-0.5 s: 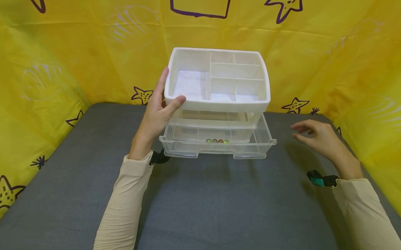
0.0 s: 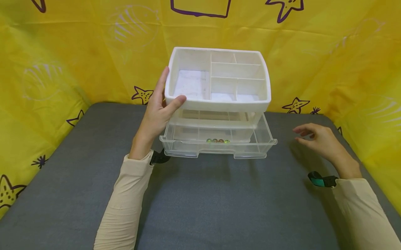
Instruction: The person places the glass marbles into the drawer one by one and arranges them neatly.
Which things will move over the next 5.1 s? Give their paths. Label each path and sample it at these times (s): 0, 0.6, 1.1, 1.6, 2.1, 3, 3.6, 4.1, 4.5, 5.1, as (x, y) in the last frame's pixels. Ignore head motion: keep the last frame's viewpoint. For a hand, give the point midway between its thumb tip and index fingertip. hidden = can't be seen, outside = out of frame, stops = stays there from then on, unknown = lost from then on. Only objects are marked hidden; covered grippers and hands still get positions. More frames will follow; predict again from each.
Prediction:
blue glass marble: hidden hidden (301, 140) (301, 140) (301, 141) (299, 136) (299, 130) (297, 126) (293, 122) (289, 120)
right hand: (296, 136) (297, 139) (299, 139) (300, 141) (300, 142) (298, 137) (298, 131) (295, 128) (292, 125) (288, 123)

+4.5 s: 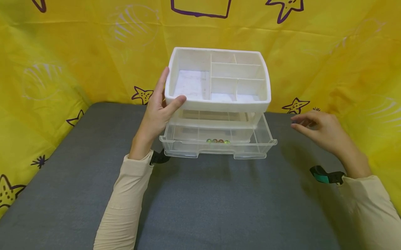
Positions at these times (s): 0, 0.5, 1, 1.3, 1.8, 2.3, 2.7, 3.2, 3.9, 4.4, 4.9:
blue glass marble: (293, 122) (289, 120) (284, 119) (279, 119) (262, 125) (245, 129) (236, 132) (232, 137) (235, 147) stops
right hand: (292, 125) (288, 124) (283, 123) (275, 124) (262, 131) (244, 134) (235, 136) (230, 140) (231, 138) (234, 137) (230, 151)

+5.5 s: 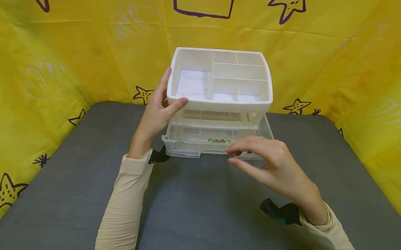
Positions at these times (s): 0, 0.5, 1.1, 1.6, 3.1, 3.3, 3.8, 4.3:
clear plastic drawer: (219, 140) (219, 140) (219, 140) (219, 140) (219, 135) (219, 131) (219, 125) hidden
right hand: (227, 161) (218, 166) (208, 168) (200, 167) (207, 145) (207, 141) (206, 129) unknown

